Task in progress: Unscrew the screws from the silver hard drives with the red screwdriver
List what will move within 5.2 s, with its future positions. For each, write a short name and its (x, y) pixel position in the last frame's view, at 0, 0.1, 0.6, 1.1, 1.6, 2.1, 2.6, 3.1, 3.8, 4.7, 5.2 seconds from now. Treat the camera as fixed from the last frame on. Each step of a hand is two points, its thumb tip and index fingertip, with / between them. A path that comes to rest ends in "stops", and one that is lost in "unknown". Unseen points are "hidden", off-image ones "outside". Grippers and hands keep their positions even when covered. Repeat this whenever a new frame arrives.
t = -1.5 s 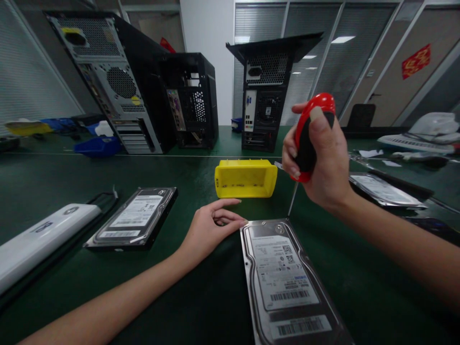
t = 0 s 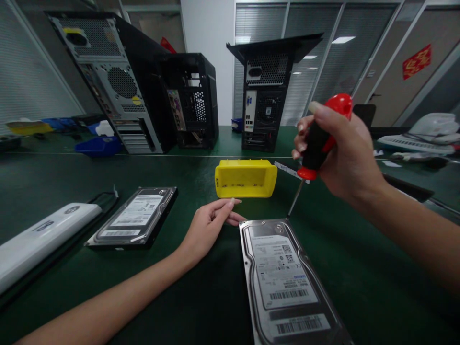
left hand: (235, 202)/(242, 203) (235, 202)/(242, 203) (235, 202)/(242, 203) (240, 210)/(244, 208) (247, 221)/(244, 208) (246, 221)/(245, 207) (242, 216)/(245, 207) stops
right hand: (312, 108)/(318, 117) (311, 109)/(323, 118) (318, 101)/(308, 122) (336, 96)/(306, 117) (341, 95)/(323, 118) (366, 79)/(312, 115) (363, 79)/(314, 116) (358, 85)/(312, 117) (362, 82)/(310, 118) (346, 89)/(319, 119) (350, 93)/(309, 112)

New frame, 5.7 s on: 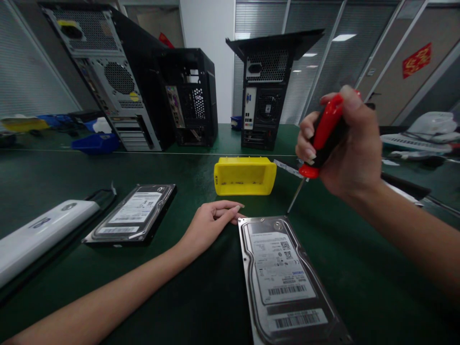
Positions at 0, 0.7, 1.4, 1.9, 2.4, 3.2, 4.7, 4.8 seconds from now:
red and black screwdriver: (316, 155) (312, 154) (281, 147) (261, 153) (260, 155) (245, 157) (253, 159) (253, 159)
right hand: (347, 91)/(329, 108) (352, 87)/(312, 109) (305, 70)/(288, 96) (276, 87)/(268, 107) (271, 91)/(265, 111) (238, 112)/(245, 116) (244, 110)/(258, 116) (244, 110)/(259, 116)

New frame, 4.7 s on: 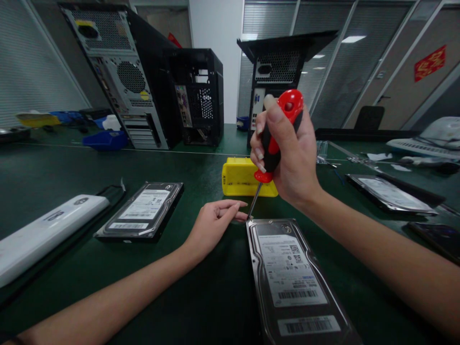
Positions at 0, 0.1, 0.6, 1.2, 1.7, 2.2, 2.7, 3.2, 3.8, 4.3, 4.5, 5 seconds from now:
left hand: (242, 205)/(247, 204) (242, 206)/(247, 204) (249, 219)/(248, 203) (250, 222)/(248, 204) (250, 222)/(248, 203) (207, 177)/(232, 178) (202, 175)/(238, 183) (258, 226)/(259, 200) (260, 232)/(264, 217) (261, 229)/(258, 220) (261, 230)/(259, 221) (254, 226)/(261, 219)
right hand: (265, 111)/(277, 117) (266, 111)/(278, 117) (270, 106)/(280, 118) (275, 103)/(285, 117) (272, 104)/(282, 116) (275, 104)/(280, 108) (274, 104)/(281, 109) (293, 91)/(272, 103) (295, 92)/(265, 101) (274, 96)/(274, 112) (276, 99)/(262, 105) (280, 95)/(277, 113)

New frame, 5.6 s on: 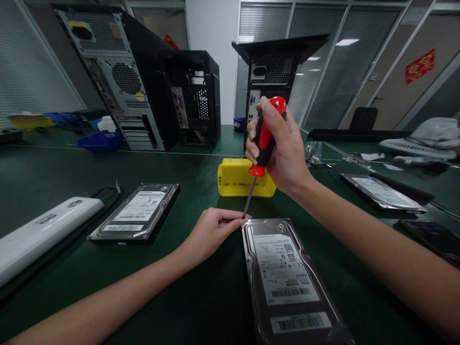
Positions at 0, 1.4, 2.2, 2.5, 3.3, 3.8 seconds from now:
red and black screwdriver: (262, 156) (254, 159) (250, 152) (256, 149) (322, 209) (308, 221)
right hand: (264, 103)/(266, 117) (251, 113)/(256, 115) (246, 111)/(258, 121) (281, 80)/(272, 94) (291, 185)/(294, 184) (285, 193)/(288, 189)

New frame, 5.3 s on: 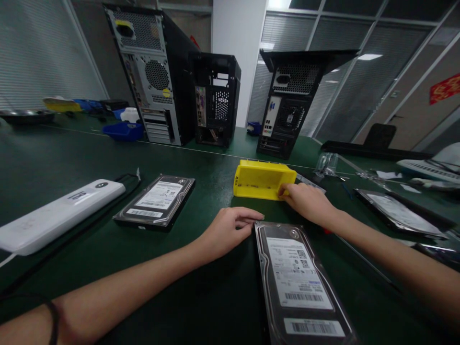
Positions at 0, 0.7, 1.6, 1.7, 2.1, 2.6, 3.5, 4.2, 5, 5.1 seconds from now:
small metal screw: hidden hidden (276, 204) (275, 204) (273, 203) (280, 213) (256, 256) (258, 255) (265, 259) (267, 264)
left hand: (255, 227)/(266, 219) (255, 226)/(266, 219) (256, 225)/(266, 218) (255, 225)/(265, 218) (256, 225)/(265, 218) (256, 226)/(266, 218) (255, 228)/(266, 219) (255, 227)/(266, 218) (243, 219)/(244, 206) (243, 229)/(244, 220)
right hand: (283, 195)/(281, 193) (285, 200)/(281, 198) (282, 204)/(278, 201) (282, 206)/(278, 203) (280, 206)/(274, 204) (287, 215)/(275, 212) (274, 267)/(252, 259) (278, 271)/(256, 260) (287, 270)/(263, 247) (317, 250)/(291, 228)

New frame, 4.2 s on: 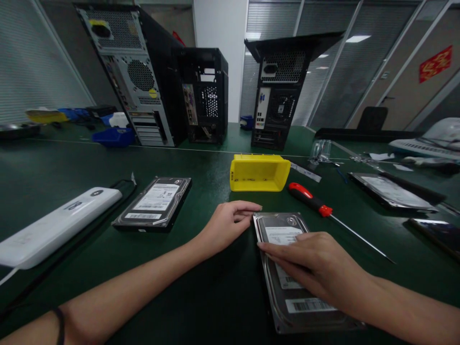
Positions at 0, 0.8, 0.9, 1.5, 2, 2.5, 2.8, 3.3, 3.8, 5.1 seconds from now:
red and black screwdriver: (325, 211) (325, 211) (325, 211) (326, 209) (341, 159) (305, 174) (305, 175) (304, 175) (309, 173) (300, 171)
small metal screw: (258, 245) (264, 248) (266, 252) (264, 253) (265, 250) stops
left hand: (253, 219)/(264, 209) (241, 213)/(241, 200) (242, 222)/(242, 213) (260, 254)/(269, 248) (261, 256)/(268, 250) (259, 255)/(266, 248) (260, 252)/(266, 246) (259, 251)/(265, 247) (253, 234)/(257, 242) (286, 344)/(273, 242)
right hand: (278, 258)/(257, 251) (285, 256)/(262, 237) (313, 234)/(287, 216) (309, 202)/(312, 197) (355, 137)/(324, 136) (311, 162)/(289, 155) (309, 163)/(289, 159) (299, 175)/(287, 159) (278, 212)/(342, 77) (300, 115)/(273, 97)

